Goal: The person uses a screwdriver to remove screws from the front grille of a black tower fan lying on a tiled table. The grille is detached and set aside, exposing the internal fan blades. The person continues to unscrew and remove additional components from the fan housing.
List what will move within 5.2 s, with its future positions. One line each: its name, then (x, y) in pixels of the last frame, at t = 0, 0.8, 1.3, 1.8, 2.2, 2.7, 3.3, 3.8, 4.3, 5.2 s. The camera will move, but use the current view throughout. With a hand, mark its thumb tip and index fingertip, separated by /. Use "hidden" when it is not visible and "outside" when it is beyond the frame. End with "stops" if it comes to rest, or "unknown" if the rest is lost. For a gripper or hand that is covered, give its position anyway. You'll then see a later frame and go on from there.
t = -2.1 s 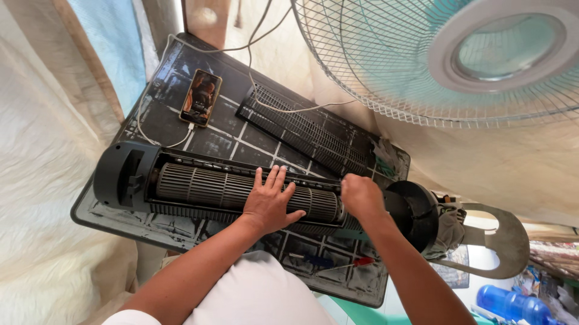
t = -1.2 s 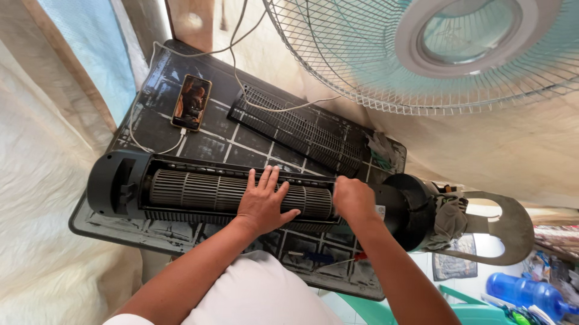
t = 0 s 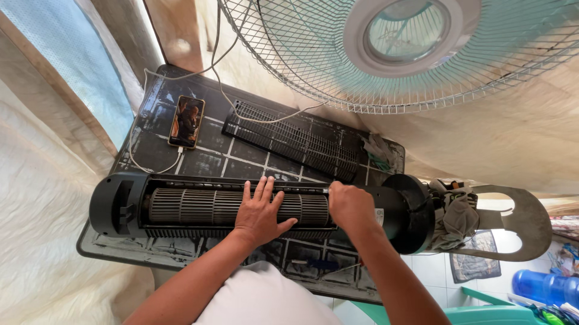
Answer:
blue toothbrush: (338, 195) (359, 199) (339, 227) (341, 227) (337, 232) (337, 234) (340, 226) (352, 232) (347, 216) (345, 217)
right hand: (332, 191)/(336, 196) (376, 208)/(370, 203) (346, 243)/(347, 233) (346, 245)/(348, 236) (339, 249)/(342, 238) (339, 250)/(343, 239) (342, 250)/(346, 237) (359, 249)/(358, 241) (364, 221)/(361, 224) (365, 220)/(362, 217)

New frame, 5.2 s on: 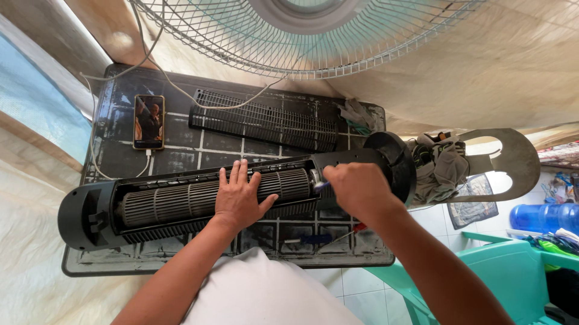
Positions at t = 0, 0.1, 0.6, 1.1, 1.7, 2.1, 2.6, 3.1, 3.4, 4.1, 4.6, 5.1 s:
blue toothbrush: (323, 185) (322, 186) (319, 191) (317, 191) (316, 187) (318, 190) (322, 191) (319, 191) (335, 169) (323, 185) (322, 168) (331, 162)
right hand: (343, 184)/(339, 182) (329, 189)/(323, 186) (335, 189)/(329, 188) (332, 184)/(326, 182) (328, 179)/(321, 177) (332, 188)/(327, 186) (334, 180)/(332, 181) (331, 181)/(328, 184) (355, 170)/(349, 172) (334, 175)/(327, 177) (340, 163)/(333, 167) (350, 165)/(342, 163)

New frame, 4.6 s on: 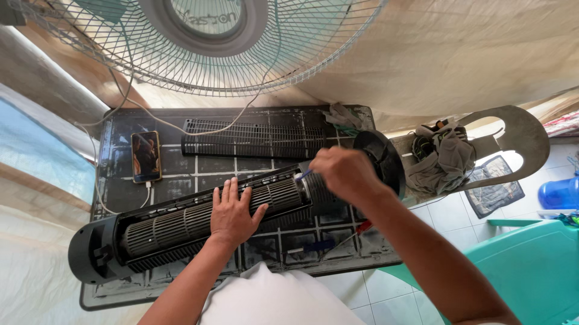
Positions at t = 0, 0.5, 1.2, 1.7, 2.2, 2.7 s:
blue toothbrush: (307, 173) (313, 167) (305, 190) (304, 191) stops
right hand: (323, 166)/(317, 170) (332, 166)/(323, 166) (315, 182)/(311, 185) (315, 184)/(311, 187) (311, 188)/(309, 193) (313, 185)/(309, 188)

